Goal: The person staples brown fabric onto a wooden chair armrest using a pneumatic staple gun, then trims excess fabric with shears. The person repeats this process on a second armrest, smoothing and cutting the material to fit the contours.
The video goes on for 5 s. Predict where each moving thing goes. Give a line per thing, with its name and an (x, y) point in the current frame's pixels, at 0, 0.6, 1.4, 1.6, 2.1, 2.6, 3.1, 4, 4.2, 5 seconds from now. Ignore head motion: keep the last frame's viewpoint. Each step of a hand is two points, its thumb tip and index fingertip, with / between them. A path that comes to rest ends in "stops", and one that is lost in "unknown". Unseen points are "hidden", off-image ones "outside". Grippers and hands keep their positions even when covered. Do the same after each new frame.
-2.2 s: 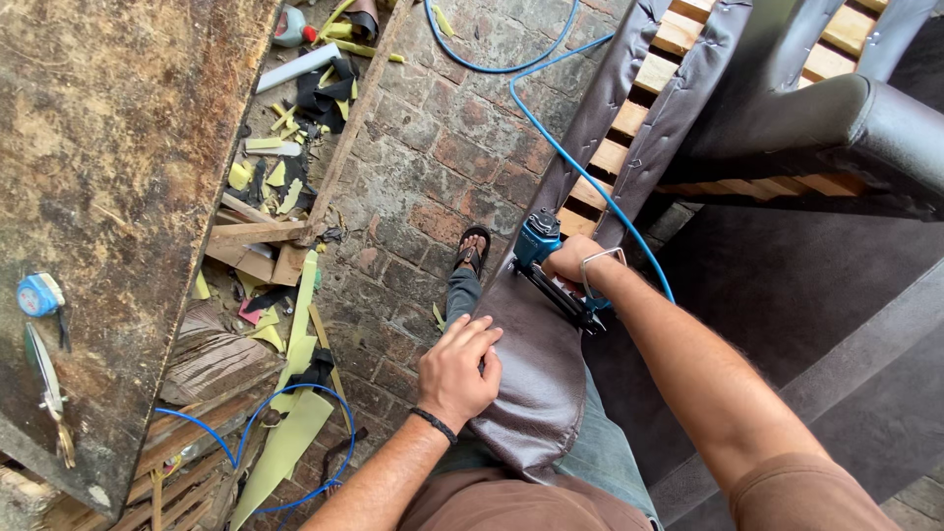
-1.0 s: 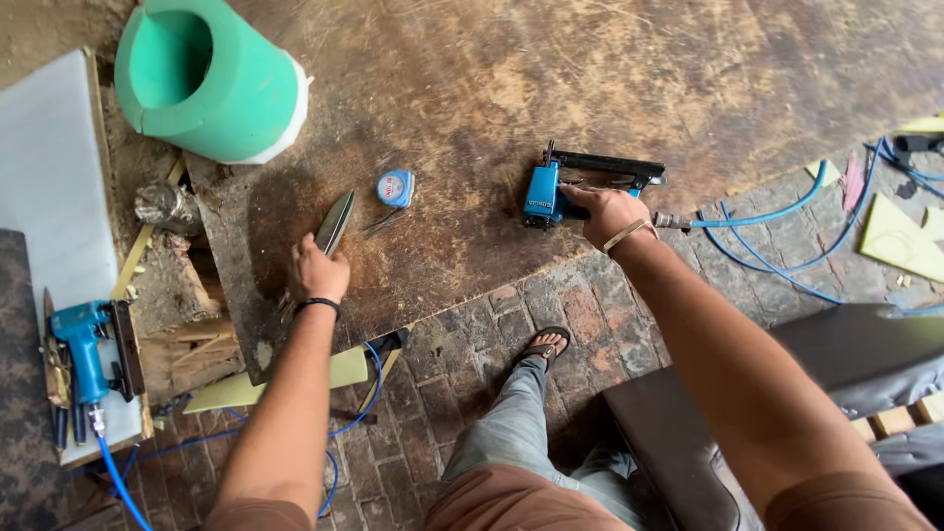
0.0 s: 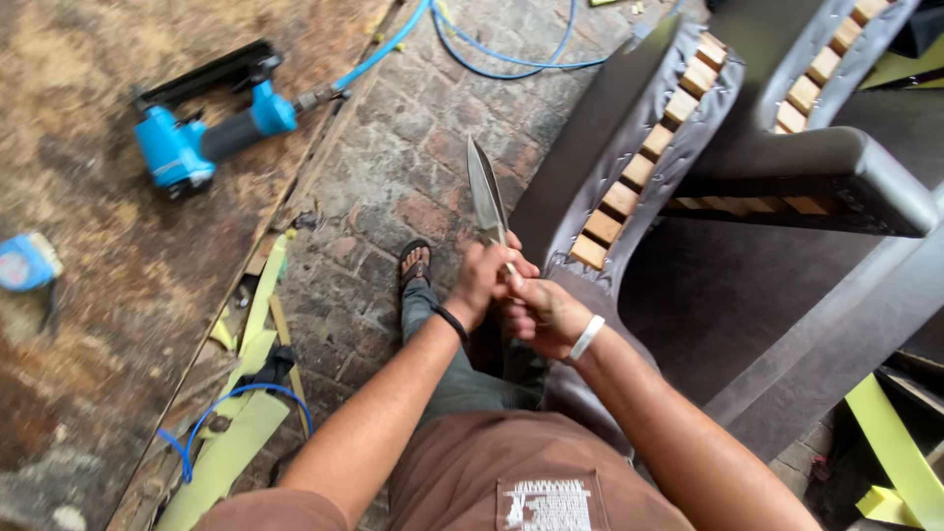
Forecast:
blue pneumatic staple gun: (211, 125) (211, 125) (211, 125) (211, 125) (211, 125) (228, 125) (220, 191) (530, 482) (575, 462) (632, 486)
large metal shears with brass handles: (496, 229) (626, 290) (617, 277) (580, 272) (265, 233) (100, 223) (23, 206) hidden hidden hidden
brown leather armrest cover: (590, 376) (595, 365) (602, 369) (602, 369) (602, 369) (602, 369) (602, 369) (594, 361) (599, 376) (595, 403)
left hand: (506, 253)/(517, 249) (539, 282)/(538, 284) (502, 238)/(504, 250) (505, 249)/(506, 256) (312, 234)/(311, 244) (141, 226)/(98, 216) (62, 241)/(48, 219) (603, 409)/(628, 420) (527, 431)/(537, 444) (651, 408)/(654, 416)
right hand: (518, 281)/(501, 300) (658, 326)/(676, 319) (620, 315)/(637, 316) (575, 324)/(589, 337) (361, 326)/(365, 296) (254, 176)/(208, 127) (230, 234)/(252, 170) (506, 459)/(507, 464) (560, 437)/(556, 441) (613, 437)/(619, 454)

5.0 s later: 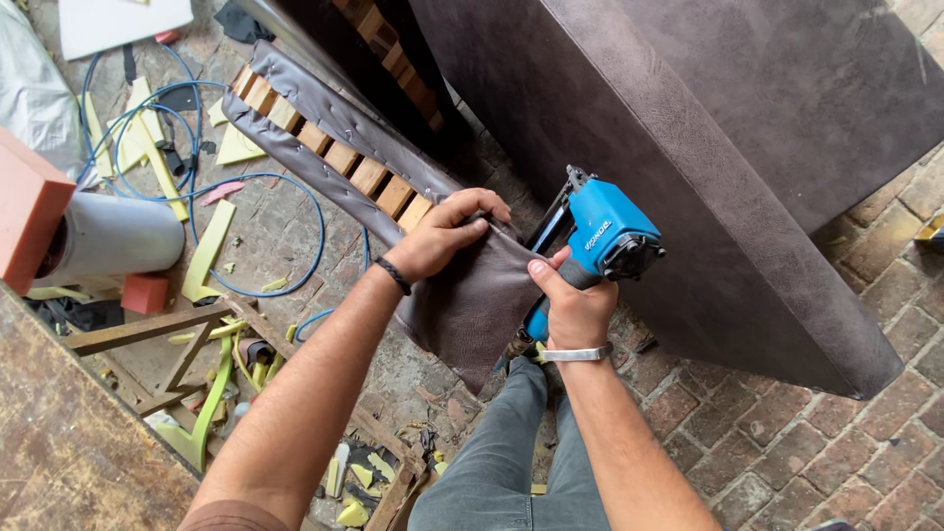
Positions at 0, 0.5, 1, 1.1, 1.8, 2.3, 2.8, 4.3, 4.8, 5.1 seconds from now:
blue pneumatic staple gun: (590, 251) (577, 245) (612, 227) (622, 229) (589, 231) (702, 150) stops
brown leather armrest cover: (472, 295) (469, 284) (465, 277) (465, 280) (483, 263) (471, 261) (431, 280) (418, 250) (423, 243) (452, 262)
left hand: (491, 226)/(507, 219) (491, 193)/(503, 177) (501, 212)/(512, 205) (501, 222)/(515, 209) (488, 214)/(455, 160) (494, 239)/(439, 178) (462, 273)/(454, 207) (420, 251)/(426, 235) (472, 290)/(478, 275) (458, 207)/(465, 177)
right hand: (534, 263)/(553, 259) (526, 252)/(546, 250) (545, 249)/(572, 232) (548, 246)/(580, 228) (556, 256)/(561, 244) (679, 199)/(710, 165) (593, 255)/(593, 232) (481, 249)/(495, 283) (474, 230)/(472, 264) (501, 241)/(481, 225)

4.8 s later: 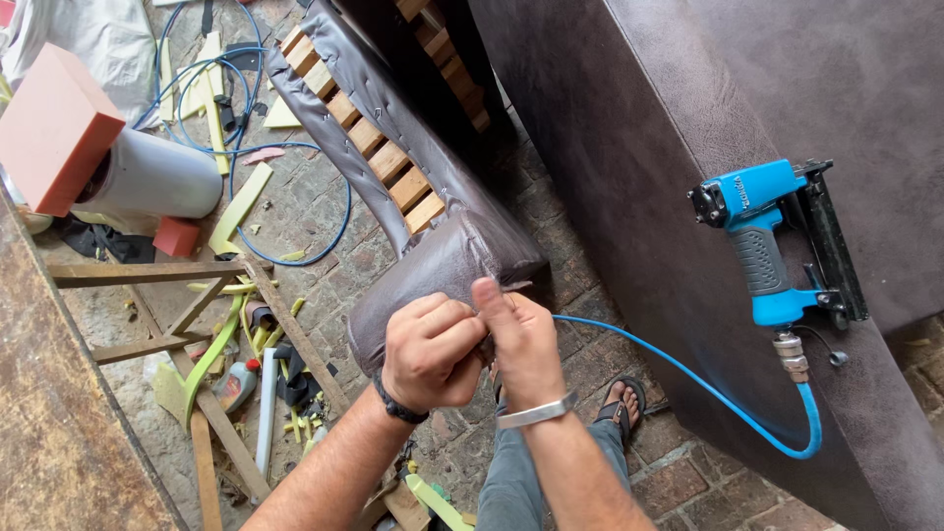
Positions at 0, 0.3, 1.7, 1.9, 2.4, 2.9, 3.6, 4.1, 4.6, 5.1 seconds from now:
brown leather armrest cover: (435, 280) (464, 304) (482, 319) (466, 324) (460, 330) (475, 313) (485, 303) (449, 278) (452, 269) (454, 270)
left hand: (477, 344)/(486, 330) (475, 253)/(490, 220) (509, 276)/(515, 214) (490, 260)/(499, 238) (492, 231)/(509, 203) (513, 295)/(470, 221) (512, 297)/(481, 223) (430, 290)/(468, 259) (450, 262)/(447, 212) (440, 274)/(442, 213)
right hand: (493, 276)/(485, 311) (520, 293)/(504, 269) (503, 300)/(526, 281) (508, 302)/(515, 288) (516, 299)/(521, 296) (518, 306)/(519, 309) (512, 270)/(465, 266) (510, 292)/(499, 312) (497, 277)/(489, 302) (497, 286)/(498, 319)

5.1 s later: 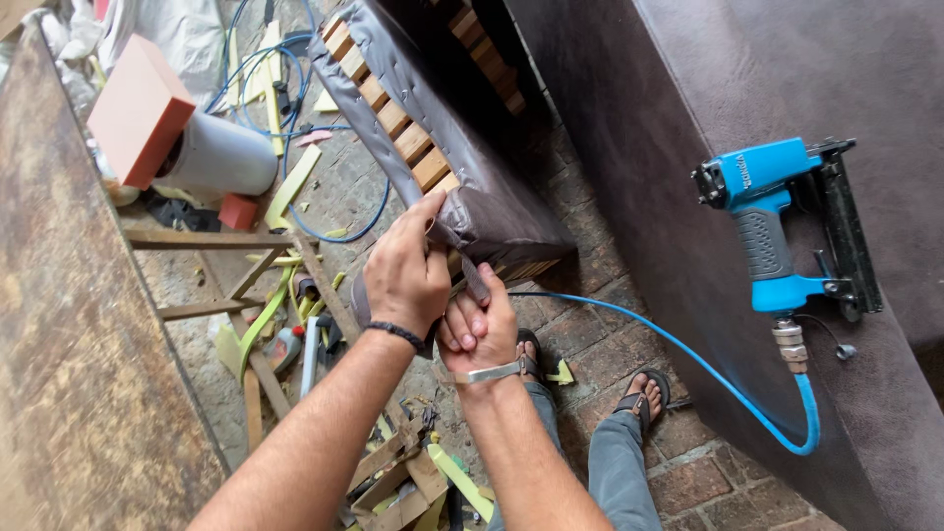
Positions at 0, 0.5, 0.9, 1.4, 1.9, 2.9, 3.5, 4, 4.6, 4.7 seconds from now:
brown leather armrest cover: (443, 243) (437, 249) (431, 251) (412, 264) (442, 281) (442, 292) (449, 297) (443, 290) (470, 258) (472, 260)
left hand: (428, 246)/(433, 189) (432, 252)/(435, 198) (434, 253)/(436, 199) (460, 300)/(469, 280) (423, 237)/(409, 205) (483, 257)/(492, 239) (494, 262)/(500, 242) (494, 249)/(494, 209) (504, 254)/(473, 179) (502, 255)/(473, 181)
right hand: (484, 262)/(481, 293) (481, 258)/(476, 288) (489, 266)/(487, 302) (530, 267)/(499, 299) (485, 246)/(467, 275) (490, 282)/(497, 299) (496, 279)/(514, 306) (489, 267)/(485, 273) (492, 265)/(487, 281) (490, 264)/(486, 281)

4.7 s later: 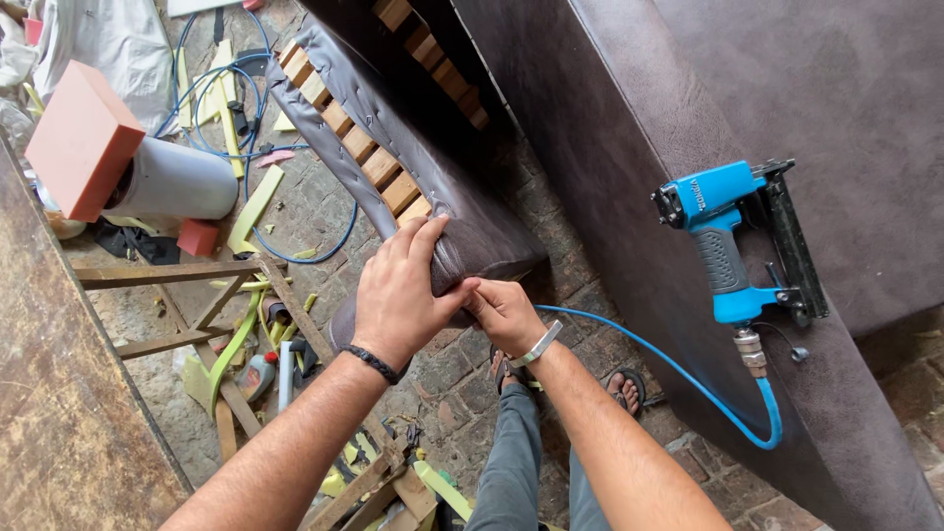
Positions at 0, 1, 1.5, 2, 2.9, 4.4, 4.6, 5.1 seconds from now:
large metal shears with brass handles: hidden hidden outside outside outside (231, 530) (394, 457) (507, 383)
brown leather armrest cover: (443, 288) (430, 275) (435, 280) (422, 284) (400, 307) (368, 304) (368, 304) (411, 259)
left hand: (471, 282)/(439, 213) (469, 283)/(424, 209) (471, 281)/(423, 215) (469, 281)/(414, 214) (477, 283)/(425, 220) (399, 466)/(385, 415) (474, 419)/(459, 375) (392, 250)/(402, 233)
right hand: (461, 289)/(458, 303) (462, 252)/(445, 223) (495, 253)/(484, 237) (489, 314)/(490, 283) (503, 380)/(490, 377) (417, 506)/(410, 466) (501, 466)/(516, 466) (518, 424)/(542, 419)

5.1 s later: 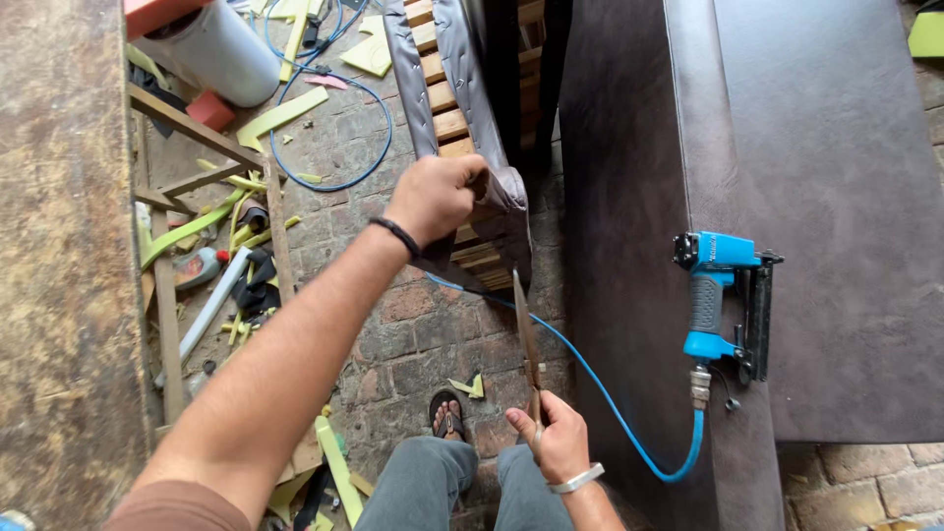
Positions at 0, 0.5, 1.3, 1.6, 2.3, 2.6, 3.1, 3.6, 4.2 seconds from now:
large metal shears with brass handles: (529, 361) (508, 289) (507, 251) (530, 255) (549, 260) (542, 255) (530, 265) (530, 255) (533, 251)
brown leather armrest cover: (487, 207) (495, 158) (517, 136) (511, 128) (521, 122) (519, 115) (515, 105) stops
left hand: (471, 190)/(487, 179) (484, 144)/(497, 148) (520, 134)/(522, 132) (516, 130)/(520, 128) (514, 125)/(517, 119) (512, 121)/(517, 117) (495, 107)/(516, 95) stops
right hand: (508, 412)/(530, 418) (487, 337)/(502, 335) (469, 277)/(480, 264) (504, 262)/(523, 252) (520, 275)/(540, 271) (525, 248)/(550, 253) (509, 289)/(525, 284) (507, 285)/(520, 280) (516, 284)/(525, 275)

